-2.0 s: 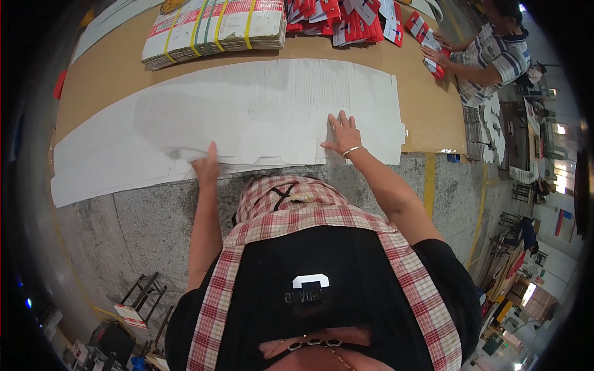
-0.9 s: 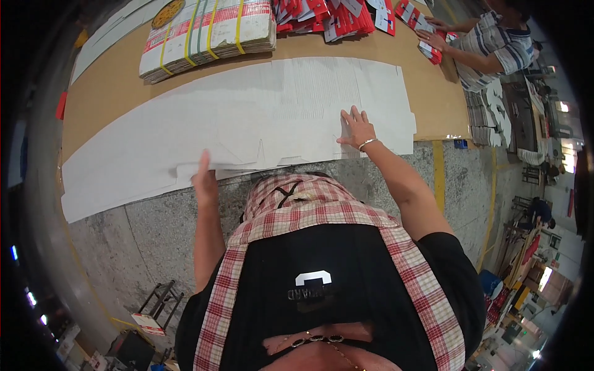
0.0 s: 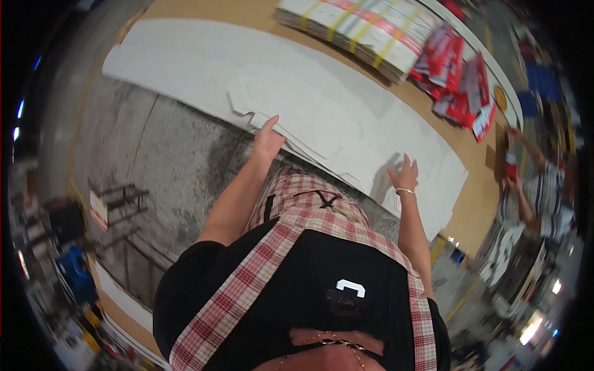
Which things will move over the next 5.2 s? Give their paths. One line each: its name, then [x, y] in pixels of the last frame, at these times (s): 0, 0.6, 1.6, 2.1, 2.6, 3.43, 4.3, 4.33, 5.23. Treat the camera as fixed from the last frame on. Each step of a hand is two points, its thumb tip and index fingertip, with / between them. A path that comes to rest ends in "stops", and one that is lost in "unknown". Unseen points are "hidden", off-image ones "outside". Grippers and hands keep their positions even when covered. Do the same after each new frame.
stack of white die-cut carton blanks: [311, 128] [316, 120] [312, 117] [308, 113] [308, 113] [306, 116] [332, 132] [333, 129] [344, 128]
left hand: [274, 118]/[282, 114] [274, 108]/[277, 113] [271, 104]/[276, 112] [280, 104]/[278, 115] [280, 102]/[277, 116] [275, 106]/[282, 108] [290, 125]/[287, 114] [292, 124]/[290, 111] [302, 114]/[301, 94]
right hand: [385, 169]/[401, 153] [318, 89]/[327, 86] [312, 89]/[319, 90] [291, 82]/[298, 76] [298, 84]/[299, 77] [306, 86]/[306, 72] [360, 199]/[377, 173] stops

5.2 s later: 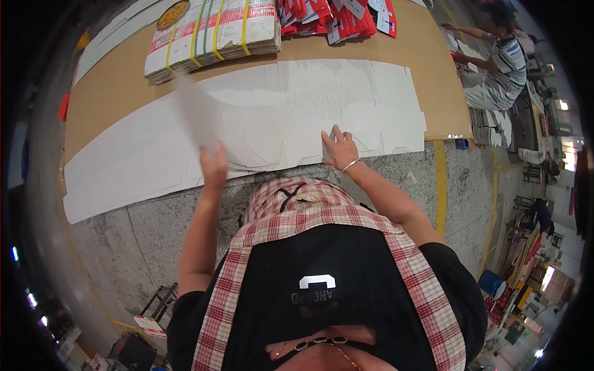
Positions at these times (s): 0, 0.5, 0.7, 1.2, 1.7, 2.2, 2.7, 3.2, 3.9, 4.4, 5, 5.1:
stack of white die-cut carton blanks: [260, 125] [264, 124] [251, 127] [267, 123] [258, 123] [255, 123] [259, 124] [264, 124] [261, 123] [276, 127] [272, 126] [266, 128]
left hand: [218, 145]/[205, 131] [229, 145]/[213, 127] [210, 159]/[203, 149] [223, 141]/[215, 119] [209, 148]/[197, 132] [202, 155]/[200, 149] [195, 149]/[198, 145] [206, 147]/[196, 134] [208, 146]/[199, 138] [222, 142]/[215, 117] [225, 141]/[221, 111] [221, 140]/[212, 119]
right hand: [328, 161]/[324, 133] [333, 163]/[327, 133] [332, 162]/[326, 133] [340, 160]/[333, 132] [340, 161]/[333, 133] [341, 160]/[335, 131] [348, 157]/[342, 130] [344, 159]/[339, 131] [349, 160]/[344, 132] [351, 161]/[345, 134] [356, 156]/[350, 129] [356, 158]/[349, 130]

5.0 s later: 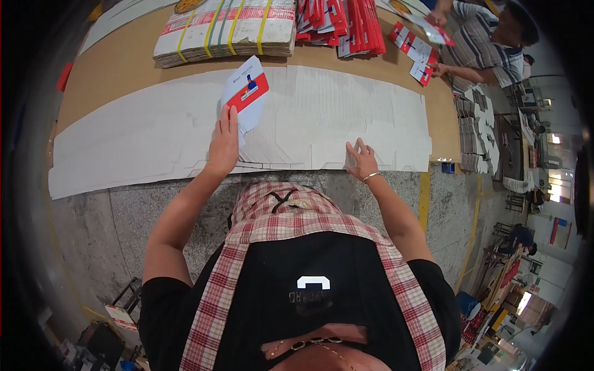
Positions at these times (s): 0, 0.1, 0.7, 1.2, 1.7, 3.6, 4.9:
stack of white die-cut carton blanks: [275, 130] [268, 131] [270, 128] [269, 128] [243, 141] [260, 135] [231, 124]
left hand: [225, 138]/[226, 108] [221, 137]/[215, 115] [221, 134]/[221, 111] [216, 136]/[212, 105] [208, 163]/[201, 154] [241, 162]/[238, 154] [214, 139]/[211, 136]
right hand: [350, 170]/[348, 143] [350, 172]/[347, 144] [353, 172]/[349, 144] [353, 170]/[351, 143] [342, 151]/[341, 125] [254, 105]/[254, 82] [209, 102]/[214, 101]

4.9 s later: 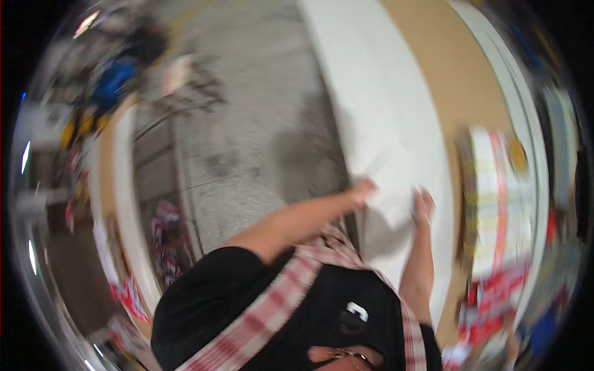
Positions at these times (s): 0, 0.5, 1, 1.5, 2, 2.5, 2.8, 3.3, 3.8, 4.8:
stack of white die-cut carton blanks: [394, 209] [389, 211] [387, 212] [387, 213] [388, 215] [385, 207] [383, 207] [380, 208] [380, 209] [381, 220]
left hand: [380, 192]/[382, 187] [371, 183]/[370, 189] [370, 184]/[370, 189] [370, 186]/[370, 189] [371, 187]/[369, 191] [360, 172]/[362, 160] [360, 175]/[364, 161] [359, 172]/[363, 159] [360, 170]/[366, 152] [364, 188]/[375, 170]
right hand: [415, 186]/[415, 188] [409, 190]/[412, 195] [410, 190]/[413, 196] [411, 190]/[413, 196] [411, 190]/[413, 195] [414, 179]/[415, 182] [408, 180]/[409, 184] [403, 181]/[405, 185] [403, 178]/[405, 183] [403, 195]/[407, 199]

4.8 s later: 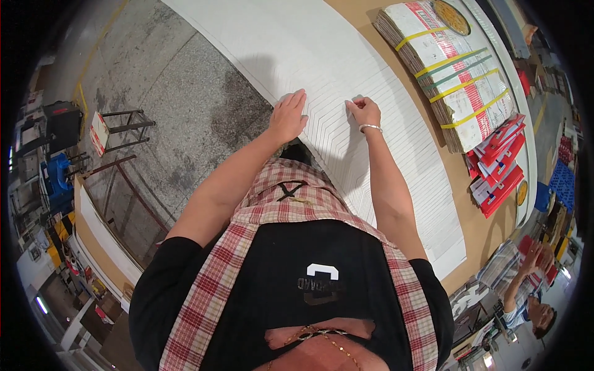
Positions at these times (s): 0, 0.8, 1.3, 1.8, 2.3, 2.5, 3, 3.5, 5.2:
stack of white die-cut carton blanks: [340, 139] [337, 137] [335, 138] [343, 151] [346, 156] [347, 156] [355, 164] stops
left hand: [304, 118]/[304, 95] [304, 114]/[301, 92] [300, 111]/[298, 91] [309, 145]/[305, 141] [312, 140]/[314, 142] [312, 142]/[312, 141] [316, 150]/[330, 131] [316, 149]/[329, 128] [323, 148]/[333, 128]
right hand: [348, 103]/[355, 105] [346, 103]/[355, 106] [344, 99]/[351, 102] [354, 115]/[360, 112] [355, 117]/[361, 110] [357, 122]/[365, 116] [372, 139]/[378, 140] [368, 136]/[375, 139] [372, 142]/[380, 141]

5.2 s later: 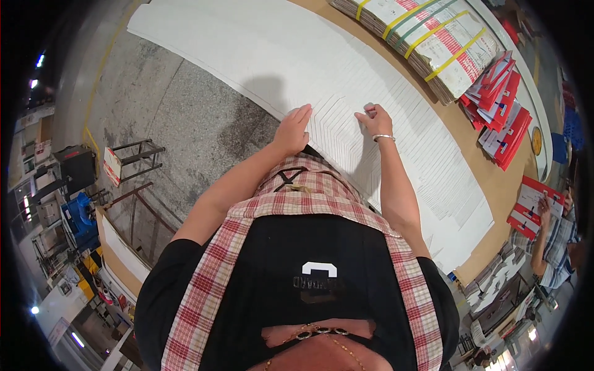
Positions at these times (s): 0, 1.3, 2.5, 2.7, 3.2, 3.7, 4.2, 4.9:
stack of white die-cut carton blanks: [345, 141] [351, 141] [356, 144] [358, 144] [357, 142] [360, 144] [361, 143] [366, 147]
left hand: [305, 132]/[311, 110] [312, 138]/[320, 115] [318, 139]/[329, 118] [320, 138]/[332, 116] [319, 137]/[331, 115] [323, 138]/[336, 117] [322, 137]/[335, 117] [341, 127]/[341, 125]
right hand: [357, 116]/[367, 114] [359, 118]/[370, 119] [368, 122]/[376, 122] [368, 123]/[379, 125] [369, 122]/[378, 123] [373, 123]/[382, 126] [372, 123]/[381, 126] [378, 126]/[386, 127]

